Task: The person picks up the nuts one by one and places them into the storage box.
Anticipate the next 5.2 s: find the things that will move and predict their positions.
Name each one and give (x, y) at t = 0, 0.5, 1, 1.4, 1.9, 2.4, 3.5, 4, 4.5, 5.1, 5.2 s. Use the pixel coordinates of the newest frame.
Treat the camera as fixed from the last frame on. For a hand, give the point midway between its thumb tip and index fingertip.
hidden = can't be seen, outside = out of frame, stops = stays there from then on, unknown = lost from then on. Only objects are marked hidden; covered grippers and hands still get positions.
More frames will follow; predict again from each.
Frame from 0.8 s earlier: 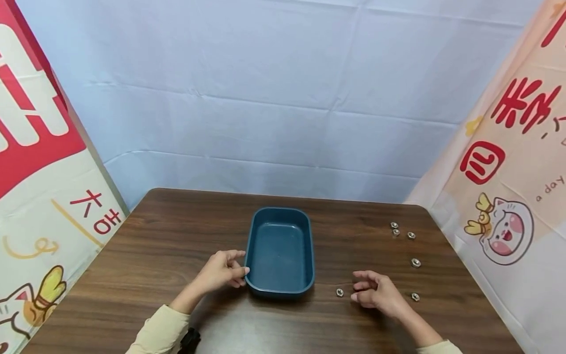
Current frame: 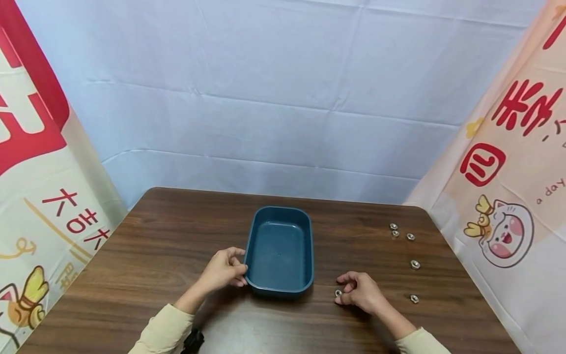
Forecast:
silver metal nut: (338, 293) (338, 293) (343, 290) (343, 279) (337, 275) (326, 262) (308, 242) (299, 230) (288, 221) (269, 222) (268, 222)
right hand: (343, 290) (342, 294) (349, 291) (348, 279) (342, 275) (331, 262) (314, 241) (305, 230) (293, 220) (276, 218) (275, 219)

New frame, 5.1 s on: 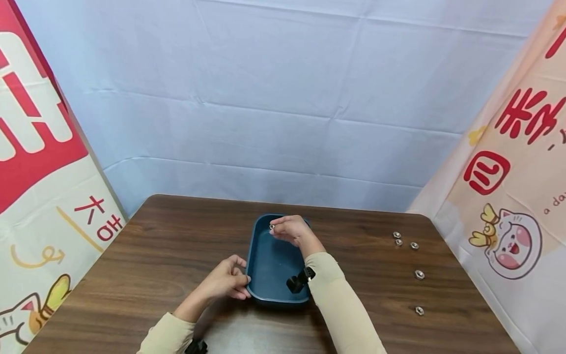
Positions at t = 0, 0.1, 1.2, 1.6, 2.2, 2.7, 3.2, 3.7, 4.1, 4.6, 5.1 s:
silver metal nut: (272, 230) (271, 231) (263, 241) stops
right hand: (278, 227) (277, 227) (270, 239) (272, 240) (273, 240) (274, 240) (285, 240) (303, 240) (316, 244) (342, 249) (367, 261)

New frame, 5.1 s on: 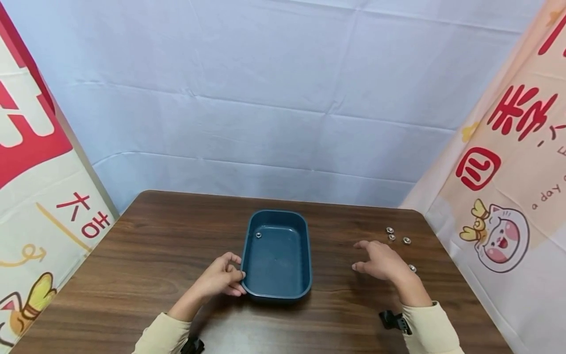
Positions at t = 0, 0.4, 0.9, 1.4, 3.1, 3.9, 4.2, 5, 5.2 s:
silver metal nut: (411, 305) (411, 305) (411, 305) (411, 305) (406, 301) (406, 293) (399, 285) (380, 265) (369, 260)
right hand: (359, 256) (374, 267) (384, 276) (397, 286) (410, 300) (410, 293) (403, 282) (383, 263) (373, 259)

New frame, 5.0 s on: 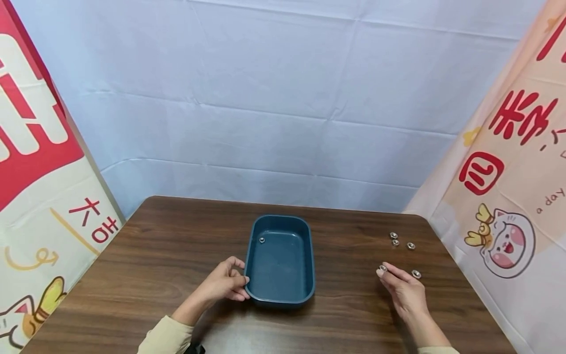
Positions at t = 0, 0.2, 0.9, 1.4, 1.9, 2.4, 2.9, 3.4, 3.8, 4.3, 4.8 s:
silver metal nut: (383, 268) (372, 264) (341, 250) (328, 241) (313, 235) (297, 231) (291, 226) (280, 225) (274, 231) (271, 240) (269, 241)
right hand: (386, 267) (376, 264) (345, 249) (332, 241) (318, 236) (304, 231) (296, 226) (287, 225) (280, 230) (278, 239) (279, 241)

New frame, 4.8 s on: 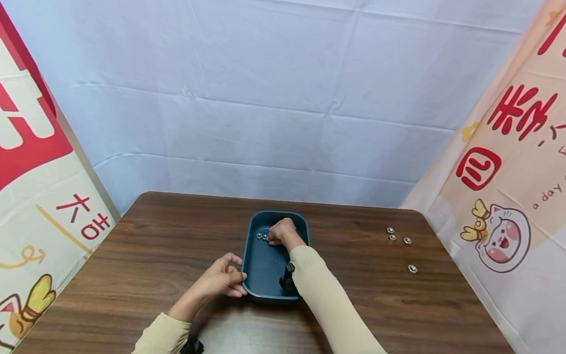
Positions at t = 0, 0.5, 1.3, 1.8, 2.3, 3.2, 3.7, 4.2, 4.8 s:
right hand: (276, 236) (271, 235) (272, 240) (285, 244) (303, 245) (348, 252) (365, 260) (378, 261) (393, 263)

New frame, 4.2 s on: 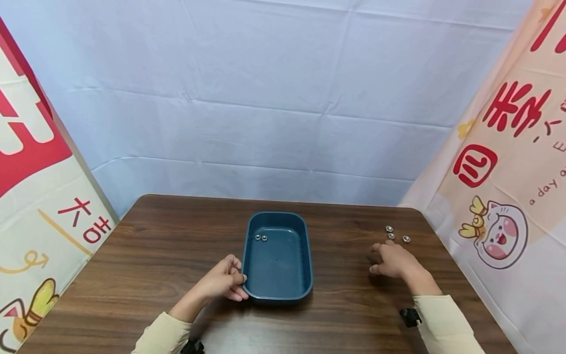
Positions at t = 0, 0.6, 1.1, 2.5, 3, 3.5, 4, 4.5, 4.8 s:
silver metal nut: hidden hidden hidden (411, 267) (411, 267) (412, 265) (414, 262) (406, 260) (396, 257)
right hand: (376, 260) (392, 261) (403, 260) (420, 269) (415, 271) (415, 268) (417, 261) (410, 259) (400, 256)

